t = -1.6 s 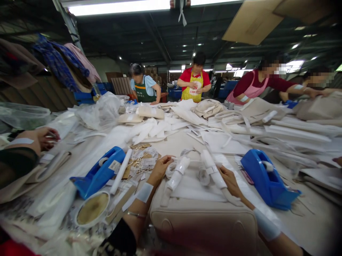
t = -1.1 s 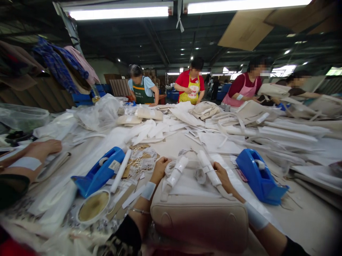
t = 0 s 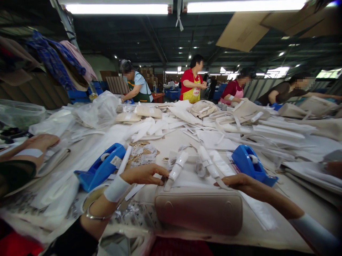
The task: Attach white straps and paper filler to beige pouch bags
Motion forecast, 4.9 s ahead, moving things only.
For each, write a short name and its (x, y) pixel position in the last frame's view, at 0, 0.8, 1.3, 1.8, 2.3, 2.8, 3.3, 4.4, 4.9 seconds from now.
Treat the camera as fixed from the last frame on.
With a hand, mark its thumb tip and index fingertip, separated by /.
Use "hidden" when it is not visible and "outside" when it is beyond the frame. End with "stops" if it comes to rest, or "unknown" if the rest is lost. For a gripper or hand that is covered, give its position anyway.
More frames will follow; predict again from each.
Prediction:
beige handbag with white-wrapped straps: (198, 198) (197, 197) (193, 194) (195, 194) (196, 197) (194, 202) (186, 202) (203, 192) (214, 191)
left hand: (166, 186)/(174, 183) (167, 180)/(172, 183) (168, 177)/(171, 181) (169, 175)/(168, 180) (165, 180)/(166, 182) (164, 188)/(166, 189) (169, 195)/(171, 193) unknown
right hand: (226, 188)/(217, 189) (223, 185)/(214, 186) (226, 186)/(217, 187) (217, 180)/(219, 187) (224, 195)/(219, 190) (214, 197)/(217, 175) (191, 209)/(185, 192) (245, 203)/(237, 198) (238, 206)/(230, 205)

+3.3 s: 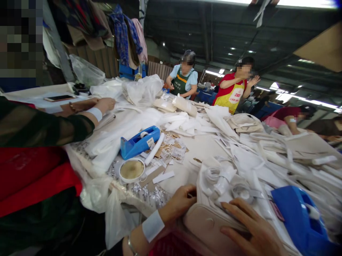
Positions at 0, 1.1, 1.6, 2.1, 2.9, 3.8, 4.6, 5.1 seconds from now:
beige handbag with white-wrapped straps: (222, 217) (231, 209) (239, 213) (220, 211) (221, 214) (221, 210) (220, 212) (224, 214)
right hand: (226, 226)/(221, 205) outside/(290, 248) outside/(281, 250) outside/(291, 229) (257, 214)/(260, 205) (224, 188)/(217, 188) (223, 193)/(224, 171) (222, 193)/(218, 171)

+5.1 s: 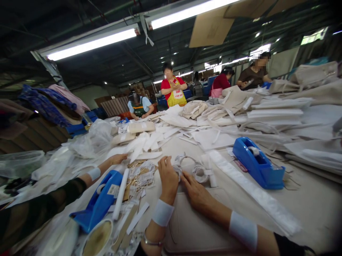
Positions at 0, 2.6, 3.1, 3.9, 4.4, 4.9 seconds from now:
beige handbag with white-wrapped straps: (197, 215) hidden hidden (202, 199) stops
brown hang tag with string: hidden hidden (130, 173) (164, 132) (186, 150) (194, 162)
beige handbag with white-wrapped straps: hidden hidden hidden hidden (179, 130) (167, 135)
right hand: (192, 191)/(179, 175) (139, 161)/(137, 162) (138, 170)/(137, 172) (168, 131)/(166, 126) (190, 139)/(190, 138) unknown

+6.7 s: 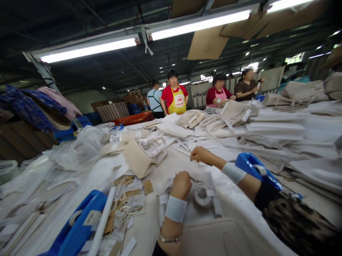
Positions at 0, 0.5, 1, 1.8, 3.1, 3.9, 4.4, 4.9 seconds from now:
beige handbag with white-wrapped straps: (202, 235) (193, 206) (195, 199) (206, 231) (207, 239) (210, 247) (206, 237) (205, 242)
brown hang tag with string: (197, 170) (190, 178) (190, 174) (189, 169) (204, 161) hidden hidden hidden
left hand: (188, 180)/(191, 181) (186, 177)/(186, 175) (183, 178)/(184, 172) (181, 167)/(178, 164) (190, 176)/(197, 175) (183, 179)/(191, 180) (190, 185)/(194, 187) (190, 185)/(194, 185)
right hand: (188, 159)/(193, 160) (191, 182)/(190, 181) (190, 169)/(188, 171) (192, 171)/(193, 172) (204, 159)/(203, 163) (191, 250)/(176, 238) outside (246, 188)/(240, 196)

